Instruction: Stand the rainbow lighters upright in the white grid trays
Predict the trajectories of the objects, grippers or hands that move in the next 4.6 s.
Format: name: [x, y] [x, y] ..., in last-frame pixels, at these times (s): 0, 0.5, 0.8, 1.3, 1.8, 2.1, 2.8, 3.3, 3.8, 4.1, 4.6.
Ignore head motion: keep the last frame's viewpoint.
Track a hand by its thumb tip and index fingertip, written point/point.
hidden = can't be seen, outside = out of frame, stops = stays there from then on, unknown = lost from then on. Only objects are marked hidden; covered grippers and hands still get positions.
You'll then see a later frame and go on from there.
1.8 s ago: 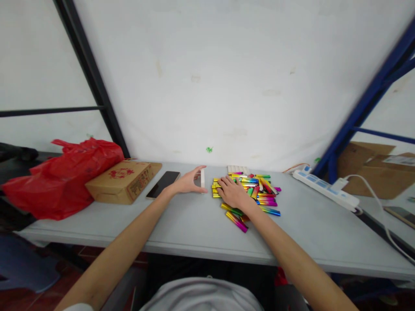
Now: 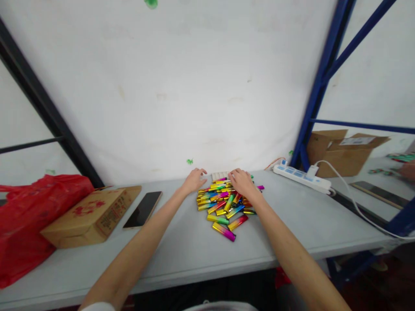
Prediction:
white grid tray: [220, 176] [220, 176] [220, 176] [220, 176] [196, 180] [177, 209] [181, 209] [189, 204] [195, 201] stops
green and gold lighter: hidden hidden hidden hidden hidden hidden hidden [249, 172] [231, 174] [215, 176] [210, 189]
left hand: [205, 180]/[206, 174] [218, 182]/[215, 181] [215, 179]/[214, 183] [213, 180]/[211, 180] [187, 183]/[184, 183] [166, 218]/[164, 219] [176, 221]/[177, 207] [185, 215]/[185, 201] [195, 211]/[192, 201] [195, 211]/[192, 203] [190, 215]/[189, 199]
right hand: [230, 175]/[230, 177] [224, 180]/[222, 177] [220, 180]/[223, 182] [224, 179]/[227, 182] [225, 178]/[226, 182] [243, 172]/[241, 170] [250, 179]/[248, 178] [250, 170]/[251, 170] unknown

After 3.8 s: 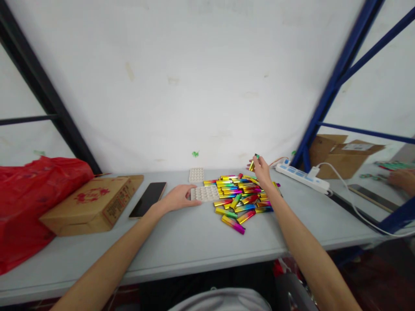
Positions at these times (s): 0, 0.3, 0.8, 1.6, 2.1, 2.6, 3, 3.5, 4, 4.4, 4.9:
green and gold lighter: [238, 168] [224, 169] [218, 181] [202, 187] [193, 186] stops
magenta and gold lighter: [233, 225] [233, 225] [233, 225] [233, 225] [233, 225] [233, 225] [231, 225] [232, 184] [214, 175] [217, 179] [217, 181]

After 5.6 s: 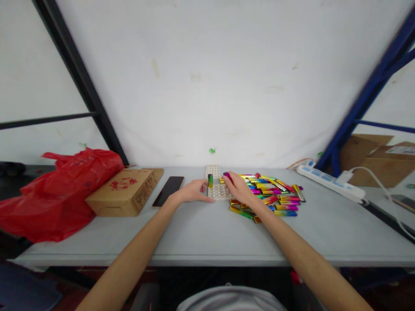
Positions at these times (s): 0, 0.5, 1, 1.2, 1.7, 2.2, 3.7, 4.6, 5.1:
magenta and gold lighter: [228, 177] [216, 181] [211, 181] [211, 181] [211, 181] [211, 181] [211, 181] [211, 181] hidden
silver and gold lighter: hidden hidden hidden hidden hidden [245, 176] hidden [216, 183] [211, 185]
right hand: [223, 177]/[225, 183] [214, 181]/[216, 184] [211, 186]/[215, 185] [221, 181]/[223, 183] [246, 176]/[244, 171] [246, 176]/[245, 177] unknown

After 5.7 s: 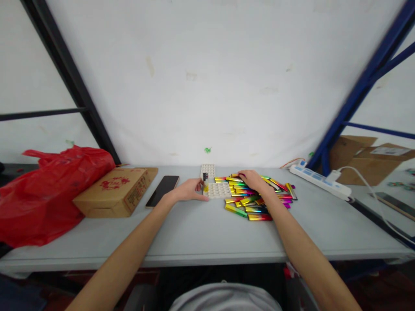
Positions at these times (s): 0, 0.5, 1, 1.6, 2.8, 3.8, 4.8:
magenta and gold lighter: [237, 175] [241, 171] [233, 173] [228, 180] [209, 185] [206, 187] [206, 187]
right hand: [240, 175]/[237, 175] [240, 172]/[240, 169] [232, 165]/[231, 174] [224, 171]/[229, 184] [210, 182]/[212, 187] [238, 179]/[237, 178] [237, 164]/[235, 169]

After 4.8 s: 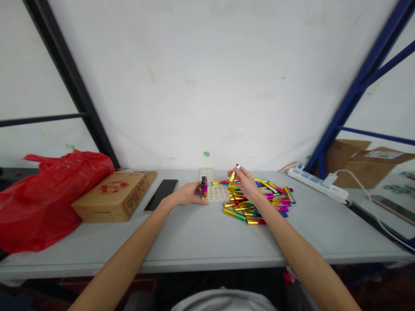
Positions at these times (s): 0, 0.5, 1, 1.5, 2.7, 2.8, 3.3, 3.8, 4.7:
silver and gold lighter: [234, 174] [229, 179] [227, 180] [226, 181] [213, 194] [213, 194] [205, 193] [201, 192] [201, 192]
right hand: [235, 167]/[233, 172] [222, 175]/[231, 186] [221, 178]/[227, 189] [222, 180]/[228, 189] [210, 188]/[218, 195] [209, 188]/[218, 195] [202, 195]/[207, 197] [234, 180]/[232, 179] [228, 173]/[230, 176]

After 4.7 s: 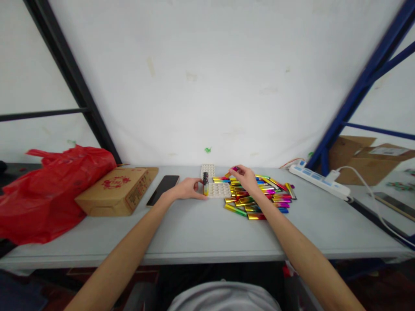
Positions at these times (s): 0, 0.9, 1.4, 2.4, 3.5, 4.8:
magenta and gold lighter: [231, 173] [227, 180] [218, 179] [209, 180] stops
green and gold lighter: hidden hidden hidden hidden [236, 169] [227, 180]
right hand: [229, 169]/[231, 173] [224, 171]/[228, 185] [217, 175]/[213, 175] [220, 175]/[218, 172] [236, 167]/[234, 170] [226, 172]/[227, 186]

